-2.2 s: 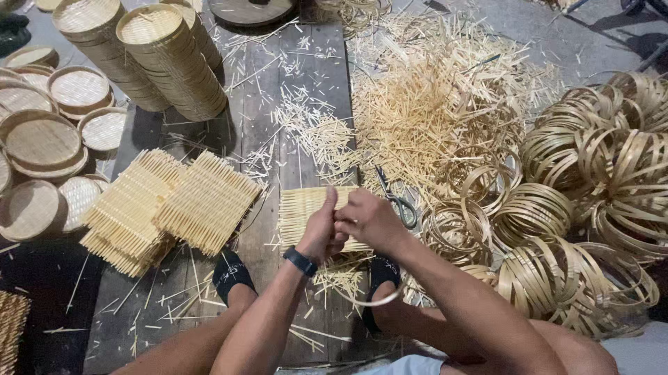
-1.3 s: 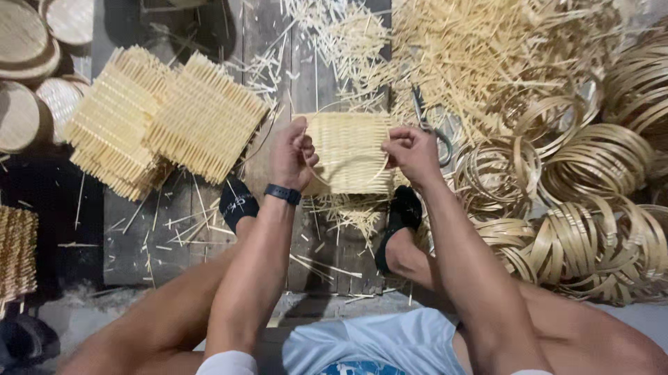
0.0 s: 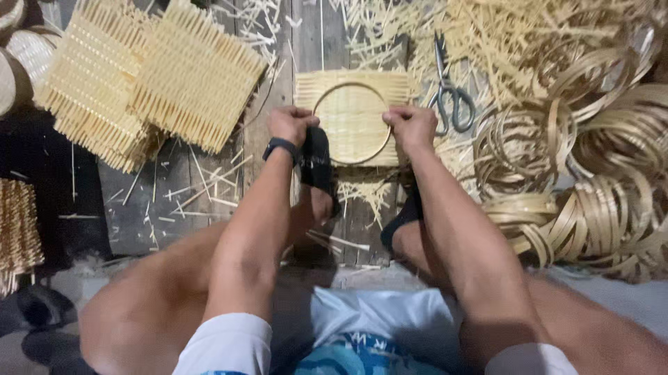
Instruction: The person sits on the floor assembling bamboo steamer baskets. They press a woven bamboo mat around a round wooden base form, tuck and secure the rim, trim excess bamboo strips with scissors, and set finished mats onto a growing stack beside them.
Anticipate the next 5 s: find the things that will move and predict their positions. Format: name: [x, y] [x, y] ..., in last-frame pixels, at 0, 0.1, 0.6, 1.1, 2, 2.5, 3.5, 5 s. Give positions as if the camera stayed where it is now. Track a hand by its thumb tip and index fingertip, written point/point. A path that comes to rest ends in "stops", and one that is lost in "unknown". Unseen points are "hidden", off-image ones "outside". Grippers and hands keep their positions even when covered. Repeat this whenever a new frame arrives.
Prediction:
thin bamboo rim ring: [352, 123] [352, 127] [356, 128] [359, 134] [353, 137] [355, 131] [352, 129] [360, 122]
woven bamboo mat: [352, 118] [352, 118] [358, 119] [354, 123] [352, 130] [355, 129] [364, 120] [358, 80]
metal scissors: [447, 89] [447, 89] [447, 89] [447, 89] [447, 89] [447, 89] [440, 109] [410, 113]
left hand: [317, 120]/[310, 114] [318, 121]/[311, 116] [336, 95]/[332, 82] [358, 87]/[359, 79] [351, 88]/[343, 104] [357, 84]/[350, 91] [368, 151]/[365, 111] [369, 136]/[342, 93]
right hand: [384, 116]/[391, 109] [384, 120]/[390, 114] [376, 140]/[375, 153] [350, 162]/[356, 153] [372, 85]/[379, 102] [360, 84]/[363, 102] [429, 139]/[436, 132] [425, 127]/[439, 119]

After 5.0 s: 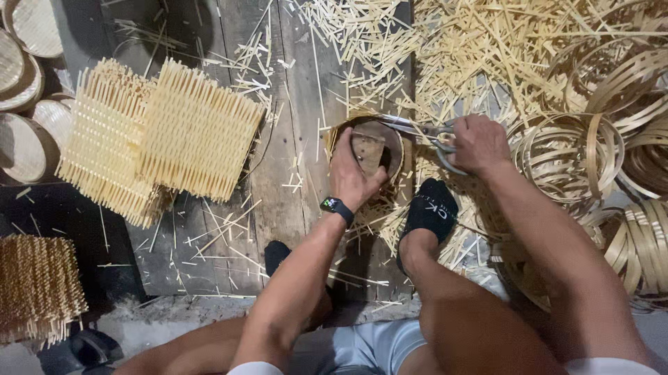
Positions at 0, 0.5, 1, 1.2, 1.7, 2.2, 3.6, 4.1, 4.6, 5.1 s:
woven bamboo mat: [357, 120] [355, 123] [344, 123] [343, 125] [354, 116] hidden hidden hidden hidden hidden
round wooden base form: [369, 152] [375, 158] [364, 151] [370, 154] [365, 151] [367, 152] [361, 150] [366, 166] stops
metal scissors: [423, 132] [411, 132] [419, 134] [411, 129] [420, 134] [418, 134] [467, 102] [484, 96] stops
left hand: [378, 165]/[345, 123] [371, 183]/[376, 127] [373, 176]/[358, 130] [372, 178]/[371, 128] [373, 174]/[348, 123] [362, 178]/[363, 127] [379, 174]/[365, 130] [364, 127]/[362, 124] [368, 127]/[363, 123] [339, 157]/[336, 153]
right hand: [442, 144]/[456, 133] [435, 143]/[453, 138] [434, 145]/[450, 144] [433, 141]/[450, 130] [434, 151]/[446, 129] [425, 142]/[439, 126] [457, 121]/[481, 127] [396, 153]/[402, 147] [398, 150]/[403, 151] [429, 143]/[430, 139]

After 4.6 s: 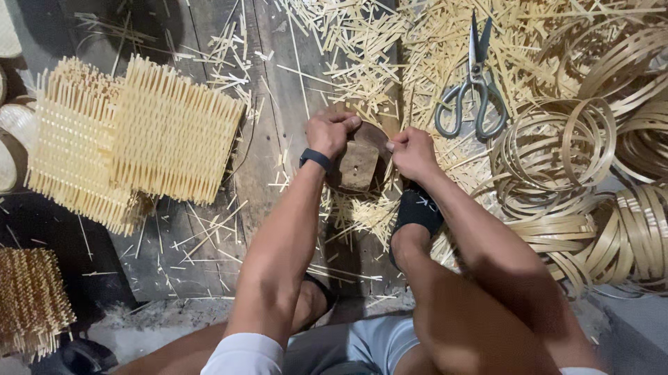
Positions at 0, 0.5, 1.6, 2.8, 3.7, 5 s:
thin bamboo rim ring: [358, 156] [356, 156] [356, 142] hidden hidden outside
woven bamboo mat: hidden hidden [349, 141] hidden hidden outside
round wooden base form: [359, 159] [358, 156] [370, 147] [357, 139] hidden hidden
woven bamboo mat: [177, 130] [177, 130] [177, 130] [177, 130] [354, 144] [342, 165]
left hand: [356, 119]/[350, 115] [327, 151]/[323, 148] [349, 163]/[339, 145] [313, 143]/[296, 134] [353, 201]/[367, 180] [380, 151]/[393, 127]
right hand: [387, 142]/[393, 143] [418, 134]/[420, 130] [378, 159]/[380, 141] [374, 160]/[377, 156] [390, 146]/[396, 136] [531, 173]/[507, 164]

